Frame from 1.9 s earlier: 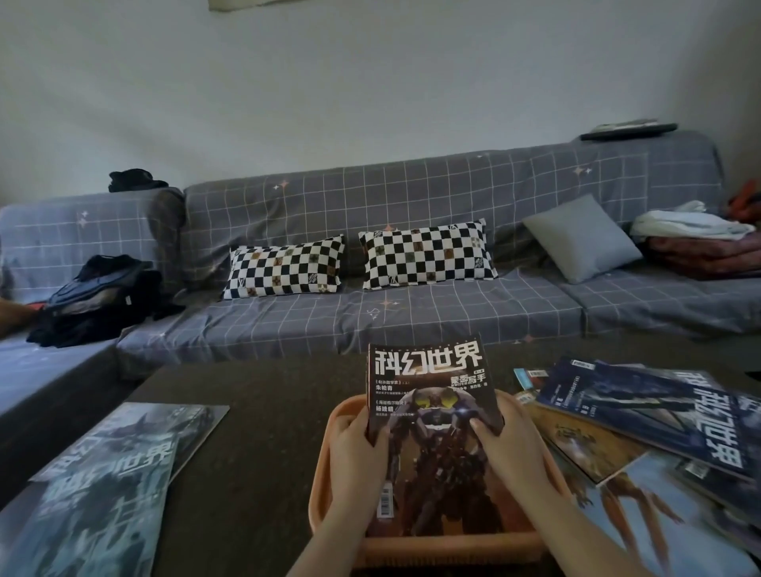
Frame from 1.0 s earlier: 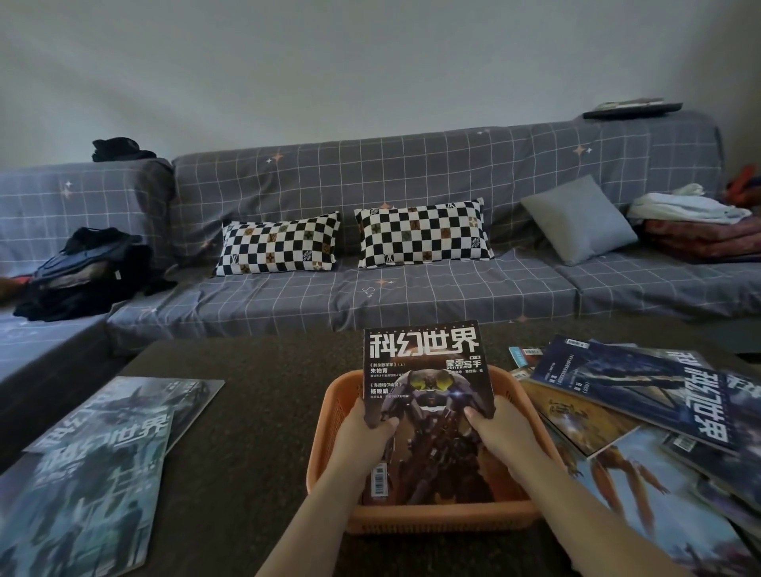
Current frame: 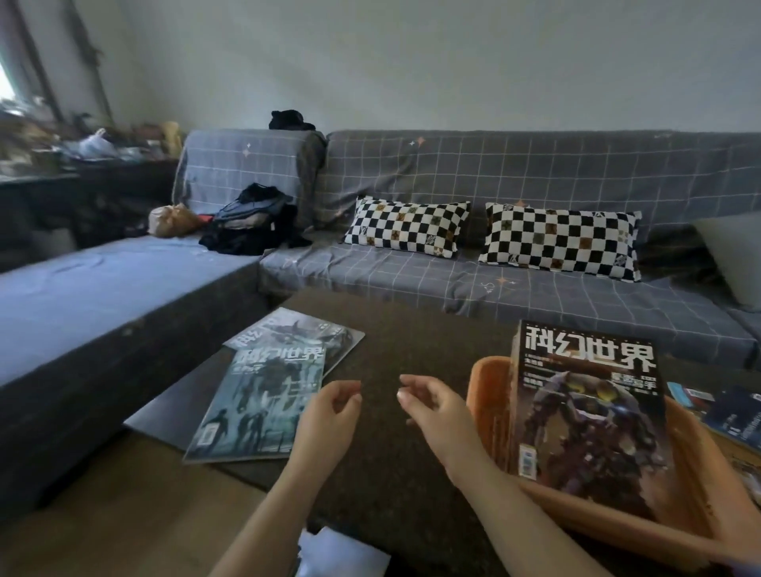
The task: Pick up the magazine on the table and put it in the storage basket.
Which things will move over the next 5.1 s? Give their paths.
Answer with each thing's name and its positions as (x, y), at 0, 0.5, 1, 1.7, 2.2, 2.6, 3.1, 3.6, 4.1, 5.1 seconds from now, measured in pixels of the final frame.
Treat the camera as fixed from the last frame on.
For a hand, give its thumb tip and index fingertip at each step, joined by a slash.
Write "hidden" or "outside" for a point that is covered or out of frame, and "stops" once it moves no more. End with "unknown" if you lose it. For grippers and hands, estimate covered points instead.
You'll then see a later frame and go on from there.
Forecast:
magazine with teal cover and silhouettes: (264, 399) (269, 397) (291, 409) (356, 390) (502, 374) (577, 394) (573, 406) (578, 413) (573, 414) (591, 408)
left hand: (354, 394)/(357, 380) (261, 421)/(249, 411) (259, 435)/(239, 428) (301, 431)/(298, 420) (457, 400)/(454, 389) (528, 392)/(530, 381) (539, 415)/(527, 383) (530, 416)/(533, 427) (543, 419)/(534, 420) (402, 353)/(405, 342)
right hand: (396, 391)/(396, 376) (327, 424)/(334, 412) (338, 432)/(356, 415) (403, 440)/(404, 423) (566, 420)/(569, 398) (639, 428)/(645, 412) (634, 445)/(658, 414) (643, 443)/(647, 453) (637, 439)/(645, 448) (441, 350)/(443, 336)

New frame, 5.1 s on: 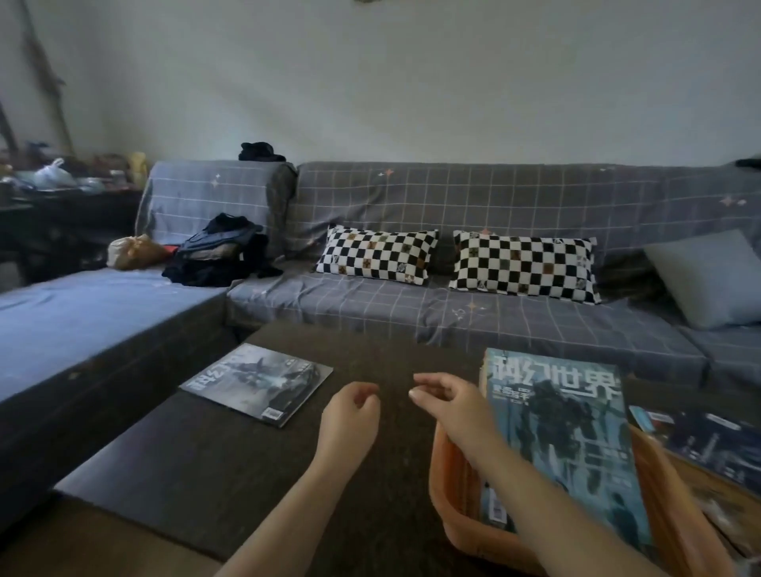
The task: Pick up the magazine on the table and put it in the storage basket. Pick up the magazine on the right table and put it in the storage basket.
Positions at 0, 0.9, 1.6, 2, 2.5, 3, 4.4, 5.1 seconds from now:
magazine with grey spaceship cover: (258, 382) (263, 379) (283, 427) (340, 400) (523, 415) (554, 435) (558, 444) (548, 436)
left hand: (366, 394)/(369, 382) (271, 396)/(251, 387) (255, 452)/(243, 444) (299, 441)/(292, 415) (488, 443)/(476, 417) (528, 461)/(506, 415) (532, 453)/(513, 417) outside
right hand: (405, 389)/(407, 374) (304, 380)/(324, 361) (317, 462)/(345, 454) (393, 454)/(398, 437) (592, 473)/(596, 456) (616, 491)/(630, 476) (632, 485)/(653, 469) outside

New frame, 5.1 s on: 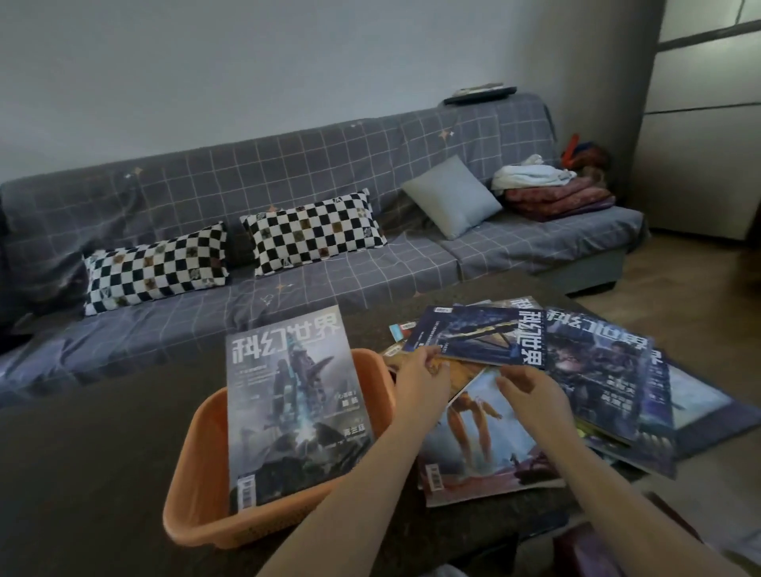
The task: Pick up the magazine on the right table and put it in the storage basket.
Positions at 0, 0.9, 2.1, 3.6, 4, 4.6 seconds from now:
magazine with navy cover and golden streak: (478, 333) (482, 329) (450, 397) (301, 402) (297, 401) (293, 391)
left hand: (445, 358)/(441, 342) (480, 344)/(459, 338) (374, 351)/(371, 365) (234, 418)/(228, 409) (243, 415)/(228, 397) (392, 349)/(386, 329)
right hand: (500, 376)/(503, 369) (532, 353)/(543, 345) (525, 337)/(515, 343) (342, 392)/(350, 377) (335, 401)/(347, 379) (424, 361)/(440, 346)

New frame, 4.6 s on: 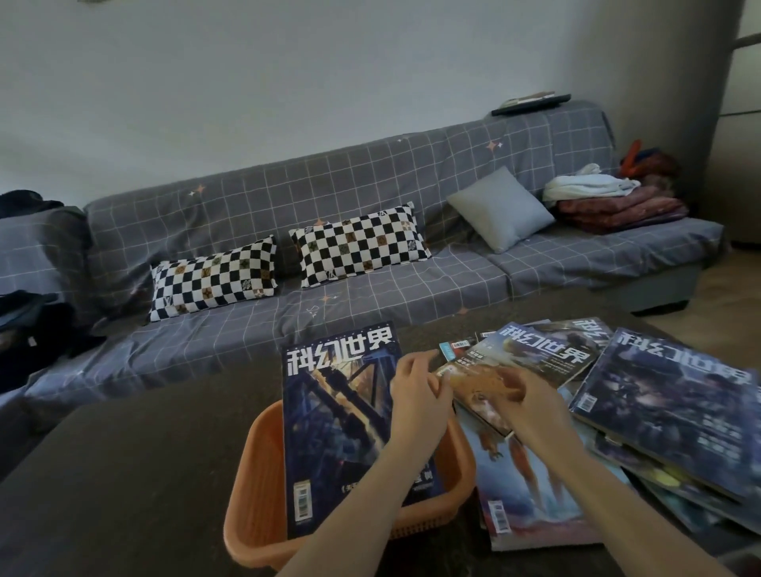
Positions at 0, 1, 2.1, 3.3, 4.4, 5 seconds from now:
magazine with orange desert cover: (517, 370) (520, 361) (349, 398) (351, 424) stops
left hand: (451, 371)/(444, 349) (476, 337)/(462, 338) (295, 408)/(291, 414) (288, 452)/(283, 441) (378, 425)/(360, 401) (578, 414)/(571, 403)
right hand: (486, 385)/(501, 370) (520, 397)/(534, 395) (411, 397)/(418, 392) (400, 430)/(412, 421) (456, 427)/(460, 408) (673, 453)/(673, 441)

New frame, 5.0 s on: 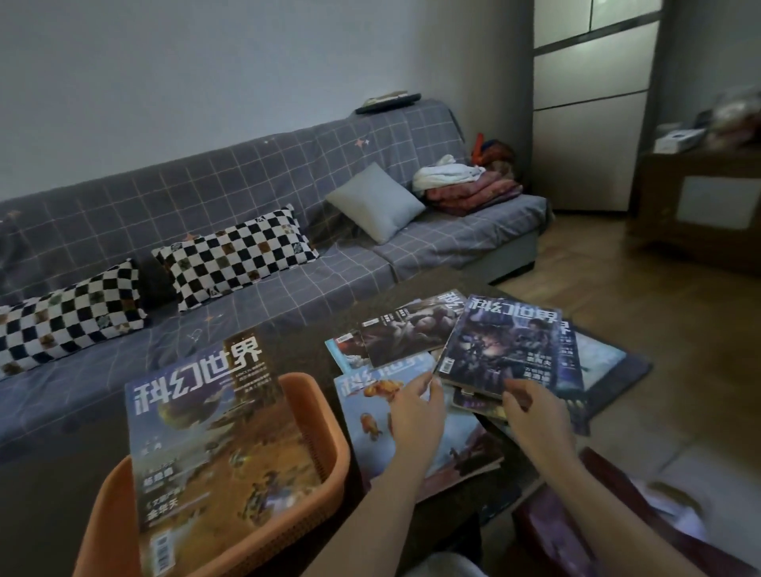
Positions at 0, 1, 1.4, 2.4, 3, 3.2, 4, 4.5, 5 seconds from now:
magazine with dark purple battle cover: (502, 347) (494, 389) (427, 370) (225, 434) (223, 441) (220, 443) (206, 444) stops
magazine with purple and green forest cover: (570, 381) (570, 381) (570, 381) (570, 381) (570, 381) (570, 381) (570, 381) (521, 367) (533, 387)
left hand: (433, 378)/(431, 370) (444, 408)/(439, 392) (364, 414)/(372, 394) (165, 510)/(138, 486) (145, 509)/(135, 493) (156, 499)/(135, 481) (384, 385)/(372, 363) (463, 376)/(449, 364) (487, 396)/(475, 395)
right hand: (503, 391)/(505, 381) (535, 434)/(557, 431) (479, 426)/(484, 410) (287, 442)/(295, 415) (291, 437)/(296, 429) (283, 445)/(285, 422) (448, 397)/(452, 376) (535, 401)/(554, 389) (560, 430)/(582, 422)

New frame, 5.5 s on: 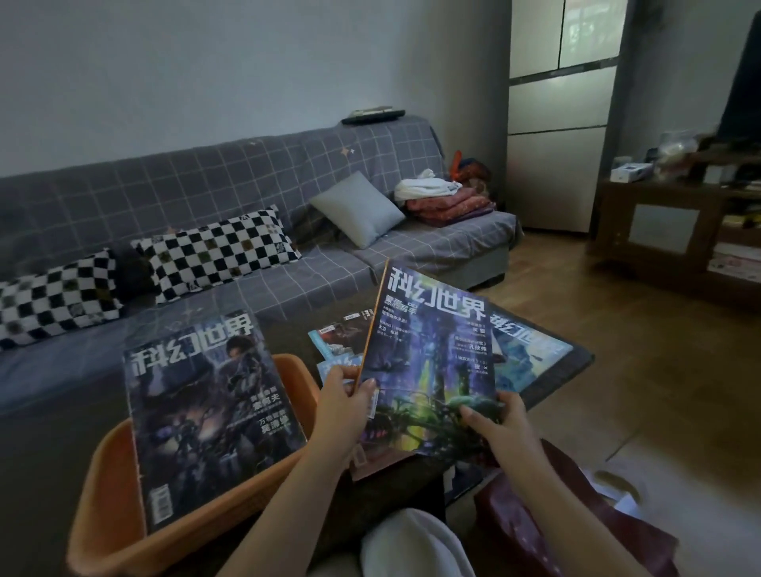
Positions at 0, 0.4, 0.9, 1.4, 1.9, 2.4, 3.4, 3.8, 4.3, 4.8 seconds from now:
magazine with purple and green forest cover: (428, 357) (291, 348) (222, 396) (219, 403) (221, 404) (210, 395) stops
magazine with grey-brown sculpted figures cover: (353, 333) (353, 333) (353, 333) (353, 333) (353, 333) (353, 333) (403, 311) (410, 312) (423, 323) (334, 344)
left hand: (374, 377)/(370, 378) (226, 387)/(222, 392) (159, 444)/(153, 447) (146, 458)/(127, 445) (138, 458)/(132, 451) (216, 400)/(204, 384) (372, 326)/(356, 332) (383, 324)/(371, 324) (394, 347)/(377, 349) (270, 361)/(268, 351)
right hand: (462, 409)/(487, 395) (337, 382)/(363, 353) (264, 411)/(285, 361) (261, 417)/(274, 380) (267, 411)/(287, 391) (294, 382)/(312, 354) (434, 325)/(461, 318) (435, 330)/(467, 319) (438, 347)/(459, 335) (387, 354)/(389, 322)

